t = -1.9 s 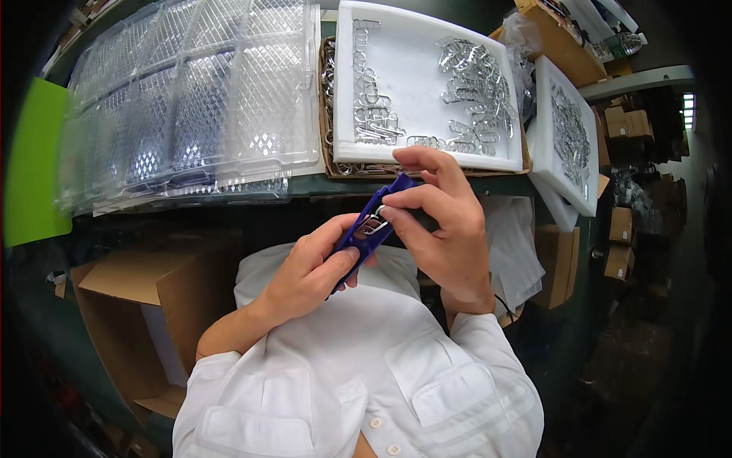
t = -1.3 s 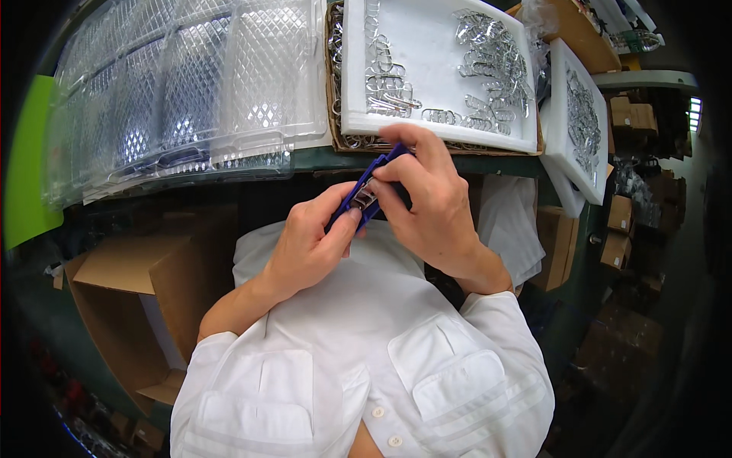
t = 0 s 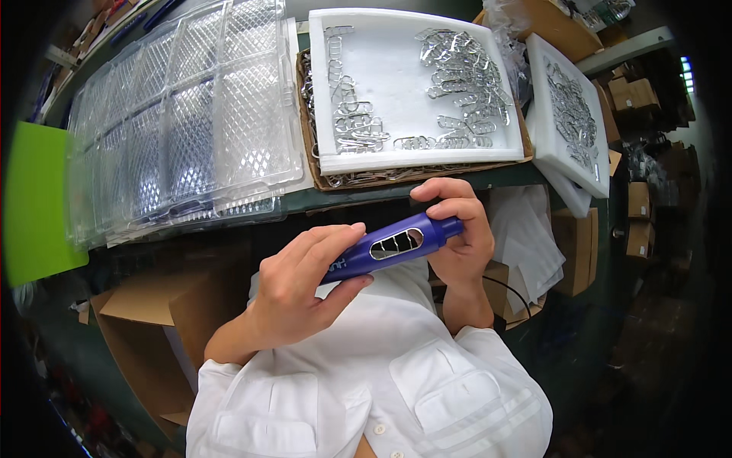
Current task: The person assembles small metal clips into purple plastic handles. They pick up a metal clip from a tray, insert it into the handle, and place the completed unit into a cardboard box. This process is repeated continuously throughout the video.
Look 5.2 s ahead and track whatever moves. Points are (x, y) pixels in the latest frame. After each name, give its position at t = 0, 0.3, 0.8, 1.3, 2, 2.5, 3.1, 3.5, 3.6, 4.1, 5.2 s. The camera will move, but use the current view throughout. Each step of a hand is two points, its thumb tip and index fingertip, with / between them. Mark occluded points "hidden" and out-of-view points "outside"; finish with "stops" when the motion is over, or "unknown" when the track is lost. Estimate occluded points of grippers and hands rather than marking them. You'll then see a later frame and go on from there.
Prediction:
purple plastic handle: (383, 247) (387, 242) outside outside hidden hidden hidden hidden hidden hidden hidden
purple plastic handle: hidden hidden hidden hidden hidden hidden hidden (161, 352) (155, 367) (311, 237) (331, 235)
chrome metal clip: hidden hidden (408, 142) (401, 128) (397, 63) (433, 87) (438, 104) (408, 125) (403, 130) (338, 226) (331, 231)
left hand: (359, 277)/(360, 227) (362, 272)/(365, 224) outside (79, 305)/(87, 300) (235, 364)/(230, 361) (234, 307)/(226, 299) (183, 323)/(174, 314) (163, 350)/(152, 345) (151, 367)/(143, 362) (276, 242)/(315, 222) (327, 249)/(340, 228)
right hand: (405, 232)/(431, 210) (412, 218)/(437, 194) (457, 174)/(468, 160) (403, 124)/(401, 115) (408, 69)/(407, 54) (446, 83)/(441, 74) (453, 105)/(449, 88) (425, 121)/(428, 107) (421, 125)/(424, 112) (360, 210)/(361, 195) (346, 213)/(349, 174)

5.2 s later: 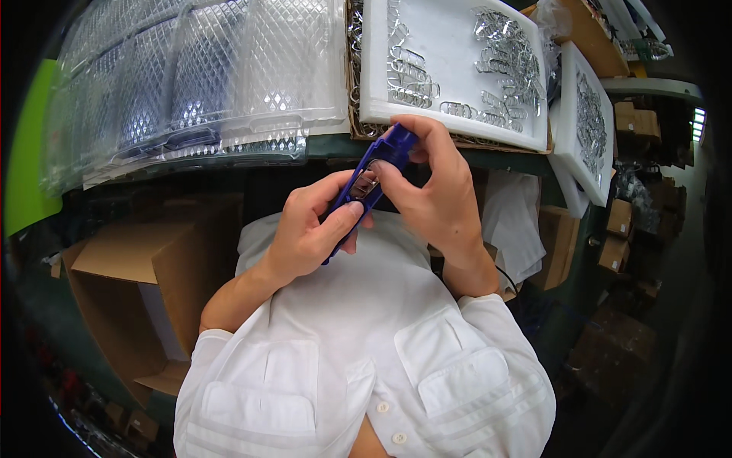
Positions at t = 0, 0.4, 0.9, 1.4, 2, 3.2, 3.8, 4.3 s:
purple plastic handle: (364, 189) (365, 196) (387, 196) (406, 205) (451, 205) (436, 202) outside hidden
chrome metal clip: (365, 184) (361, 200) (393, 184) (421, 201) (456, 204) (447, 198) hidden hidden
left hand: (357, 203)/(371, 183) (356, 203)/(366, 209) (358, 227)/(373, 179) (376, 239)/(392, 188) (411, 236)/(445, 213) (405, 239)/(432, 183) unknown
right hand: (385, 167)/(398, 126) (369, 193)/(384, 160) (407, 187)/(439, 164) (437, 186)/(478, 180) (469, 187)/(513, 184) (464, 181)/(497, 149) (495, 141)/(510, 125) (434, 70)/(431, 51)

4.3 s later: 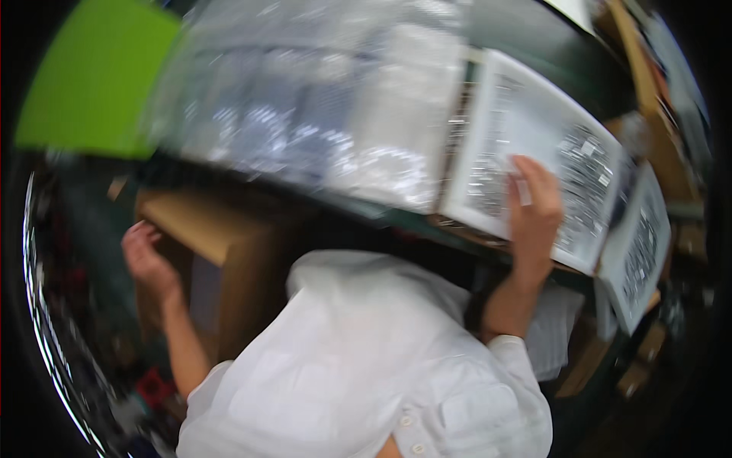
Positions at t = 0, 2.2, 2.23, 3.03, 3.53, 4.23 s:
purple plastic handle: hidden (467, 267) (469, 269) (450, 263) (449, 268) (475, 301)
chrome metal clip: (523, 189) (480, 281) (479, 282) (450, 261) (447, 267) (479, 299)
left hand: (142, 231)/(147, 221) (441, 287)/(461, 263) (444, 289)/(464, 265) (434, 275)/(447, 258) (439, 270)/(444, 273) (438, 315)/(463, 276)
right hand: (516, 181)/(518, 164) (499, 275)/(511, 271) (497, 278)/(509, 275) (481, 252)/(498, 242) (457, 261)/(470, 251) (488, 316)/(524, 255)

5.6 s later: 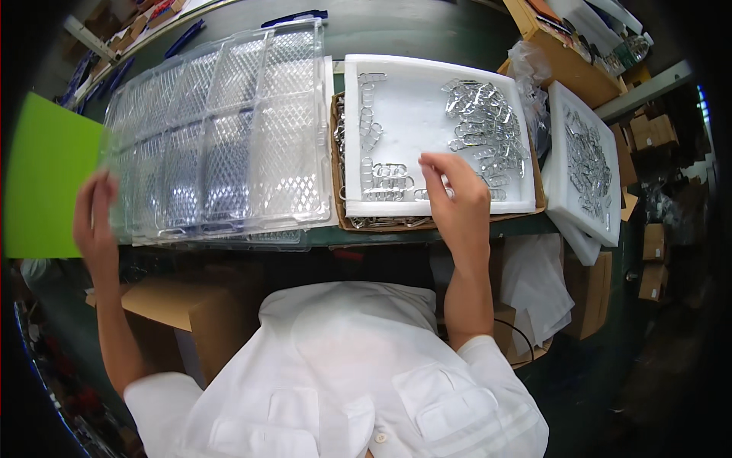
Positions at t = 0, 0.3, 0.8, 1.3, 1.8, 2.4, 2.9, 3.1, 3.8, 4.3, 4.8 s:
purple plastic handle: hidden hidden (253, 354) (220, 348) (194, 336) (216, 320) (170, 345) (203, 307) (373, 262) (358, 253) (368, 247)
chrome metal clip: (432, 172) (405, 128) (421, 117) (432, 160) (473, 160) (472, 151) (471, 171) (441, 206) (368, 260) (359, 257) (369, 256)
white foam liner sheet: (190, 355) (190, 355) (190, 355) (187, 362) (195, 374) (213, 365) (192, 366) stops
left hand: (99, 190)/(103, 175) (183, 353)/(184, 348) (254, 355)/(247, 349) (216, 348)/(216, 342) (183, 336)/(186, 327) (217, 329)/(214, 318) (179, 359)/(185, 349) (216, 327)/(236, 326) (355, 282)/(370, 262) (348, 278)/(356, 253) (359, 262)/(366, 255)
right hand: (429, 171)/(430, 158) (400, 132)/(402, 112) (426, 118)/(427, 108) (443, 165)/(444, 157) (482, 167)/(483, 159) (484, 157)/(482, 146) (484, 171)/(484, 161) (451, 207)/(453, 190) (387, 245)/(392, 244) (377, 230)/(382, 199) (372, 236)/(380, 207)

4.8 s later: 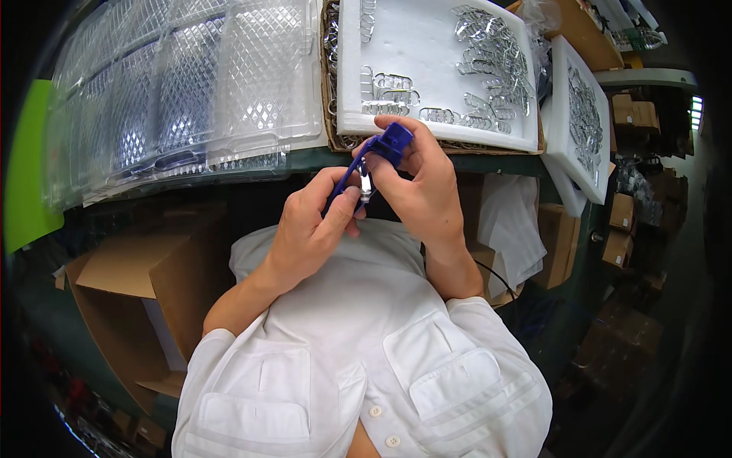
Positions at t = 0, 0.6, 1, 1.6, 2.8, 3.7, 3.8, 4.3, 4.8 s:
purple plastic handle: (364, 172) (363, 177) (365, 190) (362, 171) (382, 163) (376, 187) (372, 185) (371, 187) (361, 172)
chrome metal clip: (365, 183) (367, 183) (363, 190) (355, 177) (485, 176) (383, 175) (375, 178) (375, 185) (364, 170)
left hand: (354, 190)/(359, 182) (368, 205)/(363, 181) (367, 216)/(365, 191) (348, 182)/(350, 173) (371, 177)/(384, 155) (361, 205)/(377, 183) (359, 202)/(373, 184) (358, 191)/(369, 191) (362, 179)/(367, 184)
right hand: (371, 158)/(380, 124) (375, 164)/(373, 141) (371, 199)/(365, 160) (393, 189)/(430, 155) (503, 171)/(506, 161) (401, 169)/(412, 165) (396, 170)/(407, 171) (388, 176)/(402, 148) (377, 164)/(395, 142)

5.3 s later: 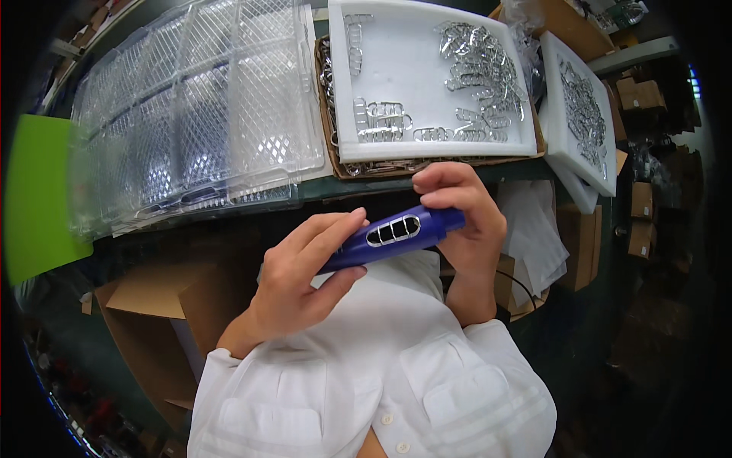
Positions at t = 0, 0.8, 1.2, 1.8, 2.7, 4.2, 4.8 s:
purple plastic handle: (387, 236) outside outside outside outside hidden hidden
purple plastic handle: hidden hidden hidden hidden (235, 353) (354, 234) (370, 210)
chrome metal clip: hidden (426, 132) (432, 132) (418, 79) (441, 91) (379, 204) (397, 199)
left hand: (360, 266)/(365, 211) outside (66, 148)/(68, 124) (246, 328)/(242, 321) (225, 345)/(224, 338) (333, 270)/(336, 221) (366, 231)/(377, 209)
right hand: (421, 217)/(425, 198) (440, 180)/(445, 165) (440, 132)/(439, 117) (432, 82)/(426, 68) (453, 98)/(450, 77) (392, 199)/(389, 187) (413, 192)/(418, 177)

